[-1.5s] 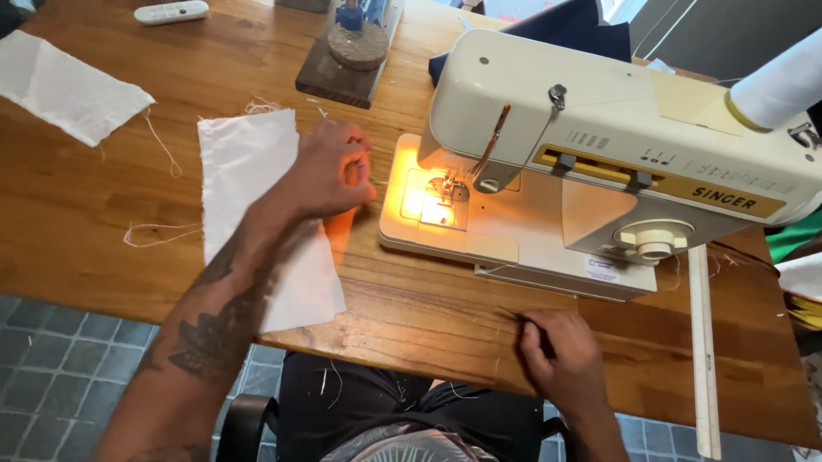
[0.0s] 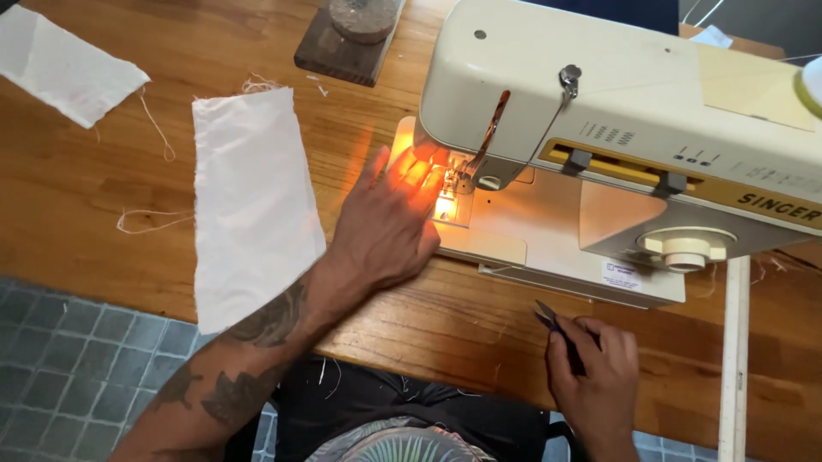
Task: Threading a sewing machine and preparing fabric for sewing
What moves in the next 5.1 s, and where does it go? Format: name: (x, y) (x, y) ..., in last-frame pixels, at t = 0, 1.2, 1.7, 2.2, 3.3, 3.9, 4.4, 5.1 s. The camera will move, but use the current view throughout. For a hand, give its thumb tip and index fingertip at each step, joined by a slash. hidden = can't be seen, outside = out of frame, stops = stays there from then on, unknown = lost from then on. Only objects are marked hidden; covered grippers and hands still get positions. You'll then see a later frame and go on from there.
long white fabric piece: (252, 205) (300, 260) (298, 265) (294, 261) (428, 307) (423, 327) (412, 330) (410, 328)
left hand: (426, 228)/(444, 164) (355, 314)/(320, 256) (269, 186)/(244, 176) (267, 164)/(243, 145) (288, 297)/(302, 295) (301, 266)/(306, 258) (438, 361)/(437, 340) (400, 334)/(402, 321)
right hand: (557, 334)/(560, 316) (394, 326)/(390, 310) (338, 342)/(338, 310) (337, 341)/(340, 313) (595, 256)/(589, 269) (554, 303)/(557, 314) (543, 318)/(544, 319) (542, 319)/(546, 319)

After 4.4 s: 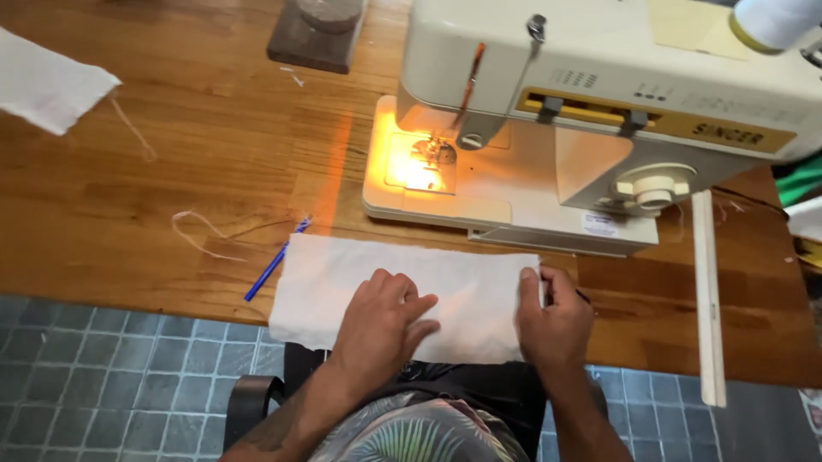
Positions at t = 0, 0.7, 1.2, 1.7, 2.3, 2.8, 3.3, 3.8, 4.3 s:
left hand: (437, 324)/(434, 304) (398, 301)/(398, 288) (394, 288)/(387, 291) (364, 315)/(364, 312) (399, 350)/(397, 347) (270, 316)/(273, 322) (219, 302)/(223, 309) (122, 261)/(125, 266) (165, 203)/(152, 185)

